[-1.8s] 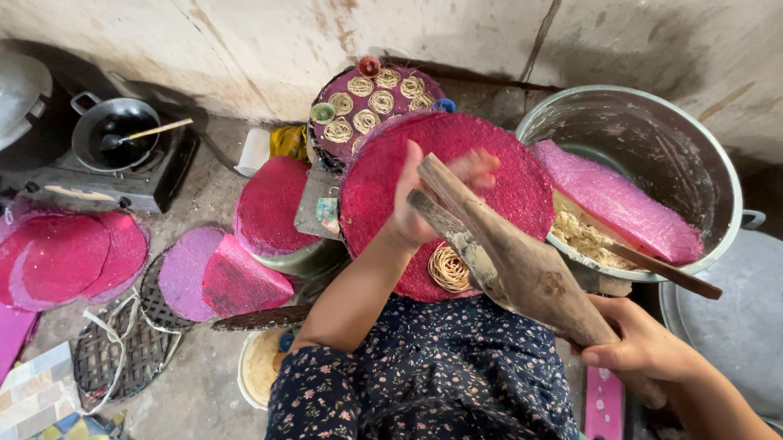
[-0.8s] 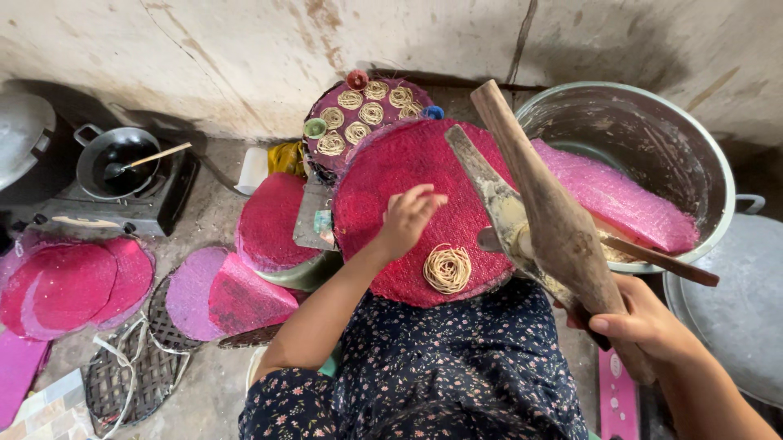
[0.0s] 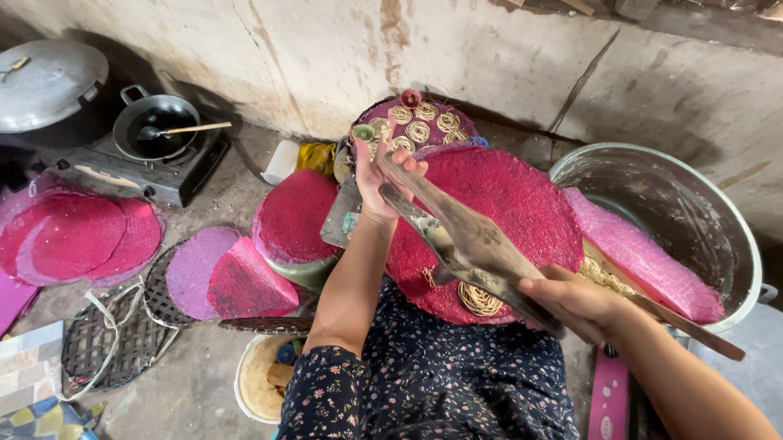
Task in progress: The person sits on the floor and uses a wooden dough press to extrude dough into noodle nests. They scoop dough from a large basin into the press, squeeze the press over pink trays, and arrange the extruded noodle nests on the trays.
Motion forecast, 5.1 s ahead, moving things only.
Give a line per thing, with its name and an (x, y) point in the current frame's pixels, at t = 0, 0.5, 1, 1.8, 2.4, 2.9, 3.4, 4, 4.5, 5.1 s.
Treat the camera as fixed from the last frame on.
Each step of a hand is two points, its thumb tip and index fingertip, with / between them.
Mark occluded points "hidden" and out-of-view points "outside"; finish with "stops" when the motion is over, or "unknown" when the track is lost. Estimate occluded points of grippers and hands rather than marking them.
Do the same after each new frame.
wooden press plunger half: (485, 247) (478, 240) (478, 272) (487, 239) (466, 214) (457, 201) (428, 201) (432, 234) (438, 213) (488, 218)
wooden press half with metal barrel: (455, 257) (434, 237) (429, 259) (446, 222) (435, 224) (427, 210) hidden hidden hidden (463, 234)
left hand: (353, 140)/(391, 115) (331, 132)/(375, 103) (349, 159)/(395, 146) (437, 242)/(433, 248) (331, 105)/(384, 77) (327, 119)/(364, 94) (294, 115)/(331, 81) (390, 171)/(428, 196) (415, 232)/(426, 220) (377, 108)/(420, 83)
right hand: (523, 279)/(517, 297) (525, 295)/(527, 287) (527, 329)/(515, 319) (530, 306)/(522, 294) (515, 246)/(499, 270) (499, 229)/(501, 236) (476, 244)/(487, 224) (477, 276)/(483, 261) (483, 261)/(490, 245) (534, 255)/(521, 275)

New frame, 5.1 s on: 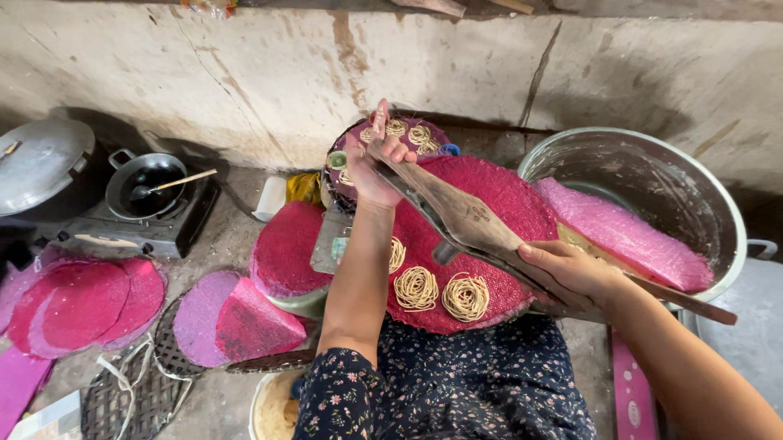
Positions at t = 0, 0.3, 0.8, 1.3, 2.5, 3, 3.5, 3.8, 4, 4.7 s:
wooden press plunger half: (471, 220) (466, 223) (461, 227) (467, 218) (444, 214) (489, 207) (576, 228) (614, 251) (612, 253) (592, 253)
wooden press half with metal barrel: (450, 240) (448, 235) hidden hidden hidden (459, 216) (535, 239) (573, 259) (572, 259) (552, 260)
left hand: (346, 134)/(383, 103) (350, 147)/(386, 123) (326, 138)/(371, 112) (334, 129)/(380, 107) (404, 223)/(405, 233) (421, 246)/(422, 232) (413, 230)/(413, 224) (407, 233)/(396, 239) (408, 236)/(402, 246) (403, 233)/(395, 239)
right hand: (523, 249)/(515, 271) (508, 245)/(509, 261) (511, 261)/(516, 265) (510, 256)/(518, 242) (483, 256)/(479, 254) (525, 259)/(512, 255) (617, 308)/(583, 300) (653, 334)/(617, 324) (651, 335)/(616, 323) (628, 330)/(598, 326)

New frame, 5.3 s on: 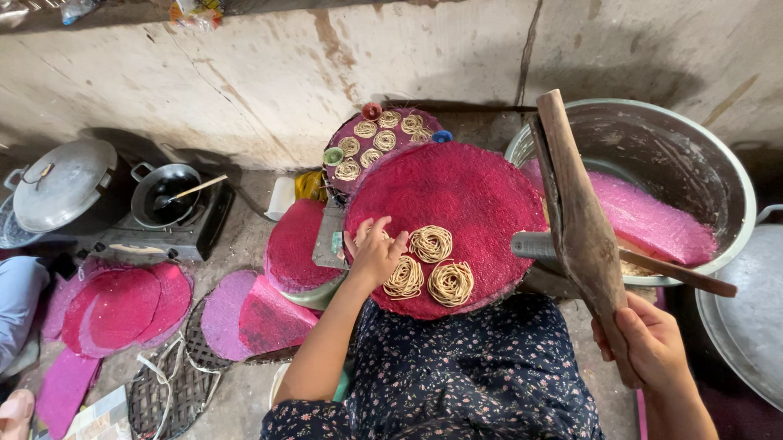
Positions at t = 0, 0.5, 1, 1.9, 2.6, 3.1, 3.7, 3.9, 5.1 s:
wooden press plunger half: (590, 237) (575, 243) (576, 245) (516, 207) (627, 261) (591, 212) (513, 266) (505, 271) (502, 277)
wooden press half with metal barrel: (548, 244) (536, 250) (537, 251) (487, 220) (533, 255) (459, 205) (440, 225) (433, 231) (426, 235)
long wooden spatula: (670, 270) (670, 270) (670, 270) (670, 270) (670, 270) (670, 270) (631, 258) (584, 257) (615, 258)
left hand: (408, 236)/(404, 253) (405, 229)/(402, 239) (407, 235)/(404, 247) (499, 237)/(491, 193) (519, 255)/(509, 244) (509, 216)/(502, 184) (473, 244)/(482, 216) (465, 252)/(469, 229) (463, 258)/(465, 224)
right hand: (625, 307)/(598, 307) (611, 311)/(590, 315) (613, 311)/(591, 314) (550, 271)/(528, 270) (623, 227)/(644, 180) (651, 244)/(663, 224) (620, 267)/(629, 280) (571, 245)/(565, 252) (613, 260)/(613, 277)

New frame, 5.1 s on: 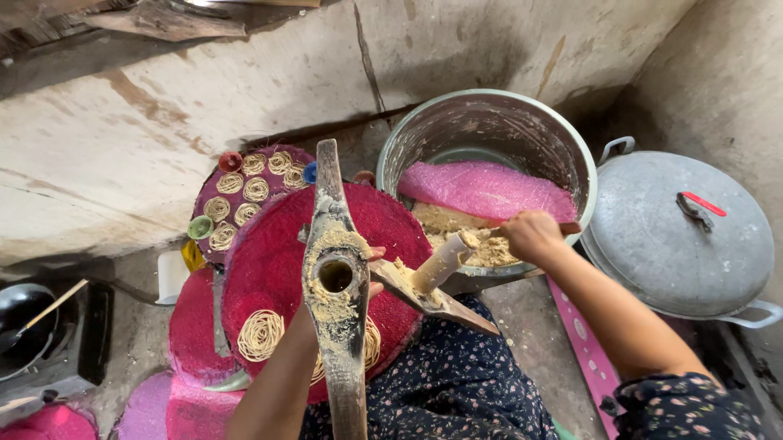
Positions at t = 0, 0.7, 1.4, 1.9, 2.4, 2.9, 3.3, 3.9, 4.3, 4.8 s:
wooden press plunger half: (423, 291) (423, 291) (497, 240) (481, 231) (484, 252) (472, 252) (476, 238) (475, 247) (479, 239) (472, 254)
wooden press half with metal barrel: (336, 279) (348, 270) (465, 221) (443, 198) (455, 218) (422, 208) (438, 205) (442, 211) stops
long wooden spatula: (514, 231) (522, 239) (565, 175) (638, 147) (536, 202) (537, 203) (564, 192) (531, 180) (558, 161) (524, 173)
left hand: (381, 286)/(371, 253) (386, 281)/(377, 251) (464, 223)/(454, 211) (451, 199)/(442, 187) (455, 217)/(446, 207) (429, 190)/(433, 177) (441, 211)/(430, 202) (441, 209)/(433, 200) (445, 210)/(436, 198) (441, 215)/(427, 204)
right hand: (515, 225)/(520, 239) (504, 243)/(506, 235) (527, 191)/(510, 178) (581, 139)/(581, 131) (502, 216)/(491, 205) (526, 207)/(536, 189) (550, 196)/(548, 177) (493, 196)/(488, 187) (530, 176)/(531, 171) (483, 200)/(485, 188)

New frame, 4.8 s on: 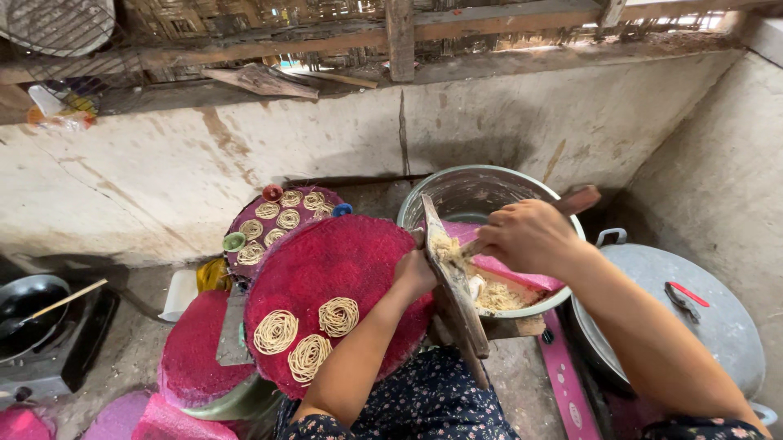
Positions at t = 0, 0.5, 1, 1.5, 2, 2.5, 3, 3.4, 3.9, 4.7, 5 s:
wooden press plunger half: (470, 313) (491, 319) (483, 308) (479, 310) (464, 323) (453, 327) (438, 304) (420, 281) (412, 276) (419, 263) (415, 277)
wooden press half with metal barrel: (448, 266) (458, 266) (452, 261) (452, 257) (436, 259) (425, 261) (368, 242) (337, 239) (303, 239) (378, 289) (392, 296)
long wooden spatula: (520, 227) (484, 260) (510, 267) (513, 262) (513, 264) (508, 258) (495, 281) (509, 289) (533, 304) stops
left hand: (446, 270)/(434, 260) (461, 265)/(453, 254) (452, 257)/(446, 250) (461, 261)/(459, 247) (447, 255)/(452, 253) (438, 256)/(447, 250) (384, 260)/(391, 239) (364, 252)/(366, 229) (341, 251)/(337, 222) (390, 321)/(394, 281) (405, 312)/(403, 288)
right hand: (484, 252)/(487, 242) (493, 270)/(490, 270) (498, 268)/(510, 260) (500, 261)/(509, 254) (507, 270)/(515, 266) (504, 262)/(511, 255) (484, 289)/(486, 284) (502, 318)/(501, 314) (505, 279)/(458, 275) (453, 332)/(446, 269) (445, 339)/(438, 266)

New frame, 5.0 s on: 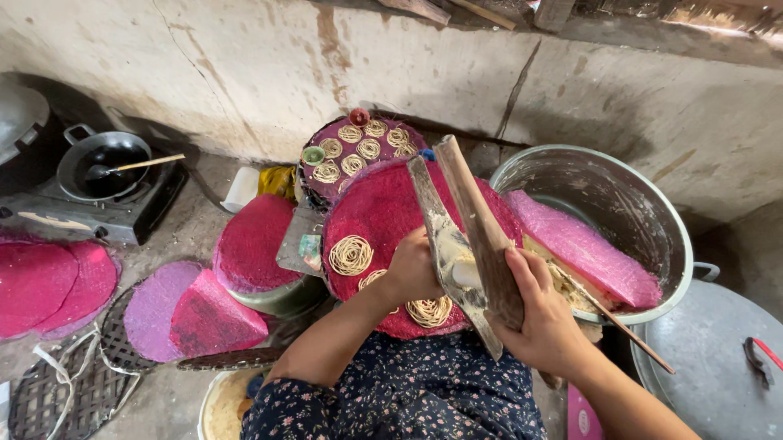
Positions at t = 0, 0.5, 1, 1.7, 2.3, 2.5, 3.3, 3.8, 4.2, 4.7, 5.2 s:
wooden press plunger half: (487, 249) (583, 304) (544, 254) (553, 282) (554, 296) (557, 298) (568, 263) (545, 224) (532, 231) (524, 221) (515, 245)
wooden press half with metal barrel: (453, 259) (483, 324) (497, 263) (503, 270) (501, 284) (503, 284) (521, 251) (509, 234) (492, 227) (472, 201) (465, 226)
left hand: (460, 278)/(467, 255) (447, 181)/(542, 138) (433, 142)/(454, 144) (412, 145)/(437, 161) (416, 154)/(441, 179) (457, 173)/(506, 198) (468, 195)/(477, 196) (423, 101)/(481, 86) (408, 122)/(454, 105) (398, 110)/(445, 91) (396, 132)/(452, 121)
right hand: (497, 318)/(518, 246) (608, 408)/(516, 371) (590, 313)/(541, 301) (599, 353)/(569, 319) (600, 379)/(573, 338) (599, 384)/(575, 340) (591, 344)/(571, 318) (579, 277)/(552, 288) (568, 282)/(561, 282) (566, 281)/(571, 261) (557, 306)/(548, 293)

